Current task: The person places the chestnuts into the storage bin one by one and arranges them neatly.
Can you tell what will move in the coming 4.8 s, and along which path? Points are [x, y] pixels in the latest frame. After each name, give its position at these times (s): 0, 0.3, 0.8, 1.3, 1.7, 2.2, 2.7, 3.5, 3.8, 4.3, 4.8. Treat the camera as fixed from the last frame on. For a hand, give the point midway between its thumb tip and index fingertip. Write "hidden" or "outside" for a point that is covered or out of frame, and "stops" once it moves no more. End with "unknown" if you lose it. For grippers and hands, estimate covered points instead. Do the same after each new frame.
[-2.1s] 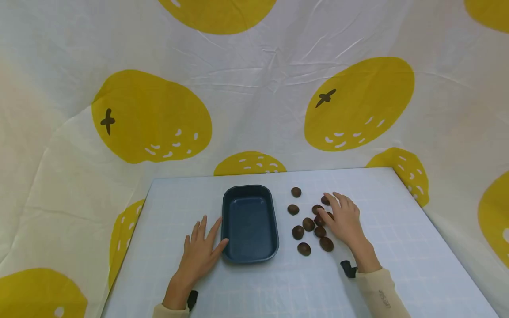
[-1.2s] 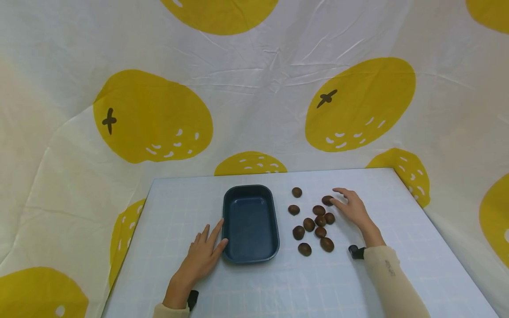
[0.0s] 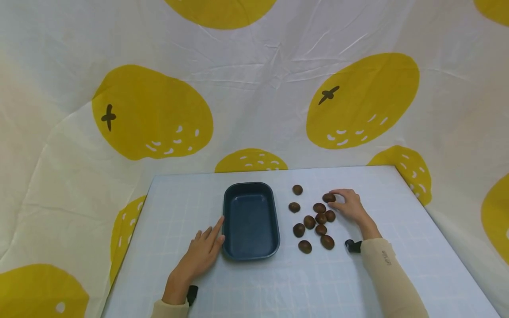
brown chestnut: [328, 198] [329, 197] [329, 196] [321, 190] [307, 190] [290, 186] [267, 184] [242, 188] [237, 191] [238, 199] [238, 201]
right hand: [331, 199] [330, 200] [330, 198] [322, 192] [307, 192] [289, 189] [266, 187] [239, 190] [235, 194] [235, 202] [235, 202]

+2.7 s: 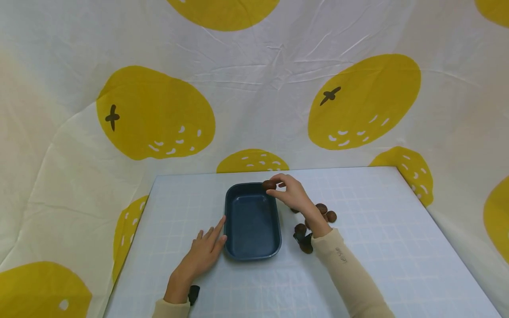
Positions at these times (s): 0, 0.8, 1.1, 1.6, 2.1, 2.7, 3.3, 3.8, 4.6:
brown chestnut: [269, 185] [243, 188] [239, 191] [239, 199] stops
right hand: [267, 187] [241, 190] [236, 194] [237, 202] [236, 203] [236, 200] [242, 188] [257, 188] [297, 187]

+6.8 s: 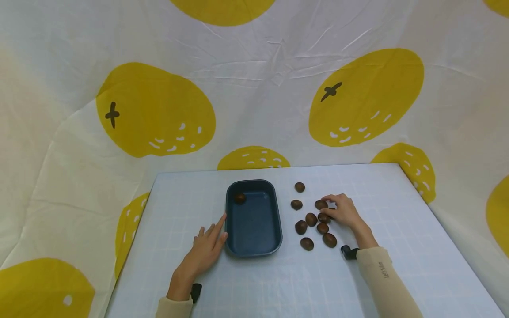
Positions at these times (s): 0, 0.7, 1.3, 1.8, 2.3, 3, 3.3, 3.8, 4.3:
brown chestnut: [321, 204] [323, 203] [319, 197] [305, 194] [280, 189] [252, 188] [242, 188] [238, 195] [237, 206]
right hand: [322, 206] [324, 205] [321, 199] [306, 194] [280, 191] [251, 190] [242, 190] [238, 195] [236, 207]

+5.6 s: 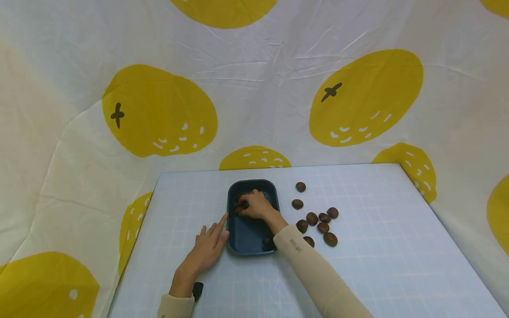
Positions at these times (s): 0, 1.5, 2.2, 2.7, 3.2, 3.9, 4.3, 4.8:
right hand: [237, 211] [236, 207] [242, 193] [263, 188] [285, 186] [297, 199] [298, 202] [297, 205]

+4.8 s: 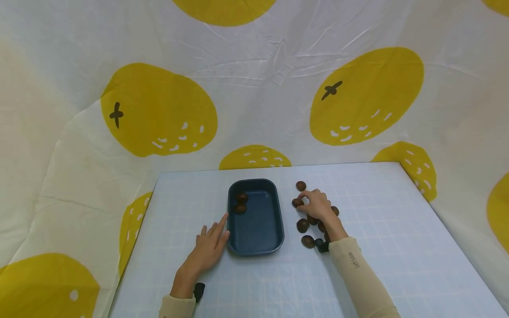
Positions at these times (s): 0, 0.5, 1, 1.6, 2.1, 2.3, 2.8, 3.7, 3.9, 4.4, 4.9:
brown chestnut: [297, 202] [297, 202] [298, 197] [283, 192] [259, 193] [249, 194] [238, 203] [238, 214] [238, 215] stops
right hand: [298, 204] [297, 204] [298, 200] [283, 196] [257, 197] [249, 197] [237, 206] [237, 219] [237, 219] [237, 218] [238, 203]

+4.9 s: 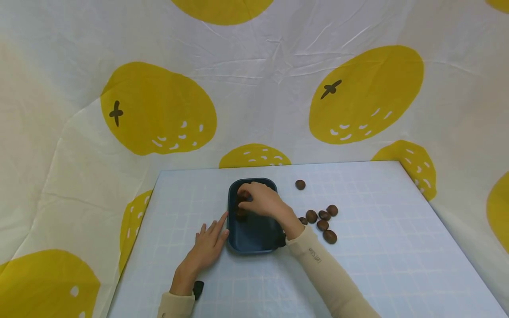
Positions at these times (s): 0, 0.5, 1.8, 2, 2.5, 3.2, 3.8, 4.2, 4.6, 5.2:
brown chestnut: [329, 237] [329, 237] [329, 237] [329, 237] [330, 237] [331, 237] [328, 233] [309, 221] [292, 213] [263, 201]
right hand: [237, 202] [252, 196] [325, 223] [330, 233] [332, 241] [333, 241] [329, 237] [311, 227] [295, 219] [263, 206]

